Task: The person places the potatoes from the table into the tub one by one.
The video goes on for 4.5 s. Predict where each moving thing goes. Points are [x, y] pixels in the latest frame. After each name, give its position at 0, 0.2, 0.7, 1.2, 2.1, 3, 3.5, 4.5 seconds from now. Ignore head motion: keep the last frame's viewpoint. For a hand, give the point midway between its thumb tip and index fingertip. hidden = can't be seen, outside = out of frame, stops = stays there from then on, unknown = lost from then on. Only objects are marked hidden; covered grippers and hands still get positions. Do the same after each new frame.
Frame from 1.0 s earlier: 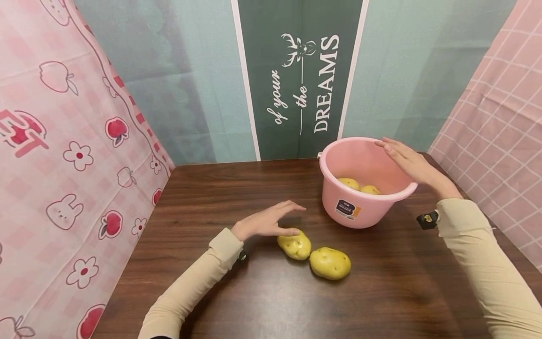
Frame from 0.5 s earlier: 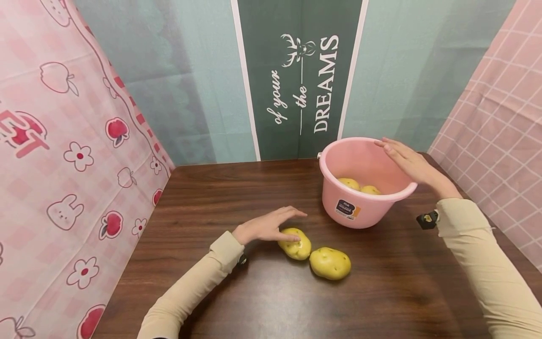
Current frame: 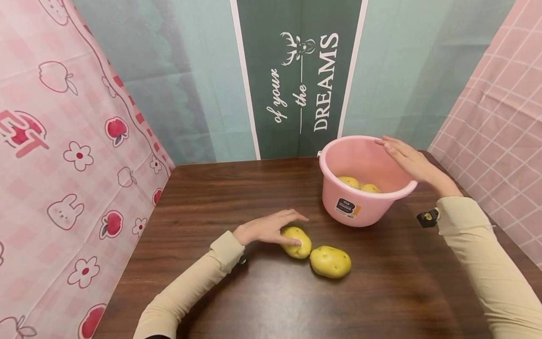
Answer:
yellow potato: [296, 243] [296, 242] [296, 244] [297, 245] [297, 238] [299, 222] [300, 216] [302, 208]
left hand: [310, 234] [311, 239] [312, 249] [311, 252] [311, 243] [314, 227] [315, 221] [317, 213]

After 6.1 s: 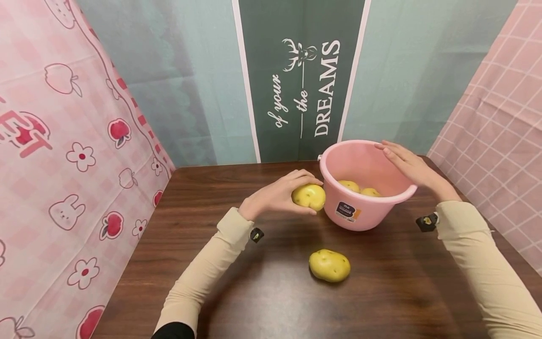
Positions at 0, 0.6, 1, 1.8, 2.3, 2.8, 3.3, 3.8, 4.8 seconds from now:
yellow potato: [309, 198] [309, 193] [313, 189] [316, 184] [320, 181] [323, 177] [326, 172] [330, 171] [338, 169]
left hand: [325, 201] [325, 197] [328, 192] [332, 187] [336, 183] [338, 179] [342, 176] [346, 174] [354, 171]

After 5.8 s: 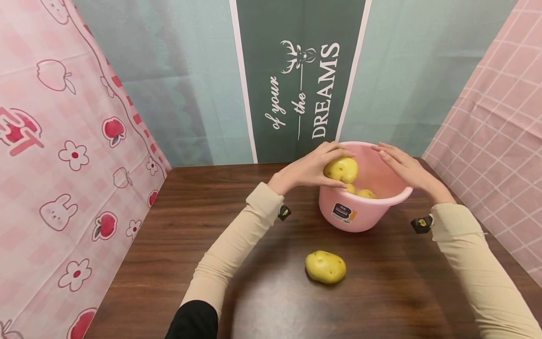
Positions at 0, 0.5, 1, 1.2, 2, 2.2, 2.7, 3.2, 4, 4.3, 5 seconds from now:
yellow potato: [341, 170] [343, 171] [346, 172] [346, 172] [346, 187] stops
left hand: [358, 172] [360, 173] [363, 174] [363, 175] [362, 173] [358, 174] [349, 177] [341, 180] [334, 189] [334, 190] [330, 195]

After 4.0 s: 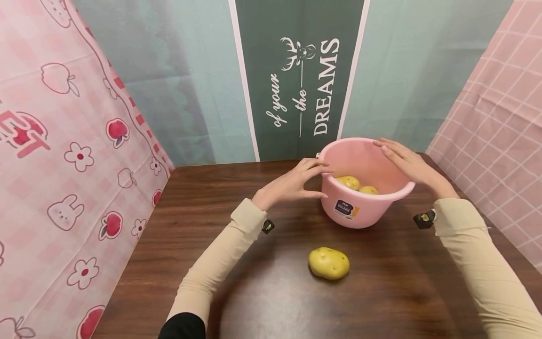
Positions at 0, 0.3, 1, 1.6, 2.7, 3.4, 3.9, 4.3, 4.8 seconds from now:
left hand: [335, 185] [335, 187] [332, 191] [327, 197] [328, 213] [328, 220] [329, 228] [331, 234] [334, 244]

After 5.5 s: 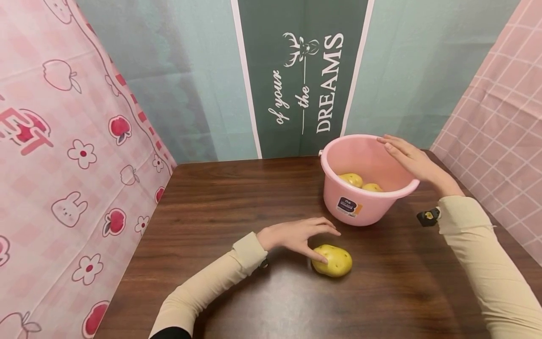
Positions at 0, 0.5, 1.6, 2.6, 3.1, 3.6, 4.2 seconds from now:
large yellow potato: [331, 261] [331, 261] [332, 262] [335, 266] [333, 263] [333, 251] [331, 233]
left hand: [339, 252] [340, 257] [347, 270] [348, 272] [347, 270] [346, 258] [345, 240]

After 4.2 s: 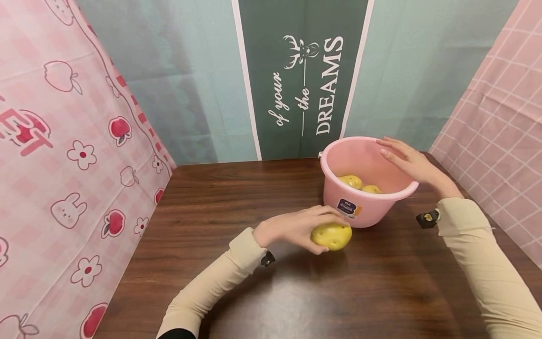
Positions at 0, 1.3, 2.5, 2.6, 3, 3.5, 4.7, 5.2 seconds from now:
large yellow potato: [331, 234] [330, 212] [331, 190] [331, 188] [333, 183] [333, 178] [343, 169] [346, 168]
left hand: [345, 241] [343, 218] [345, 195] [346, 193] [347, 187] [348, 183] [359, 172] [361, 170]

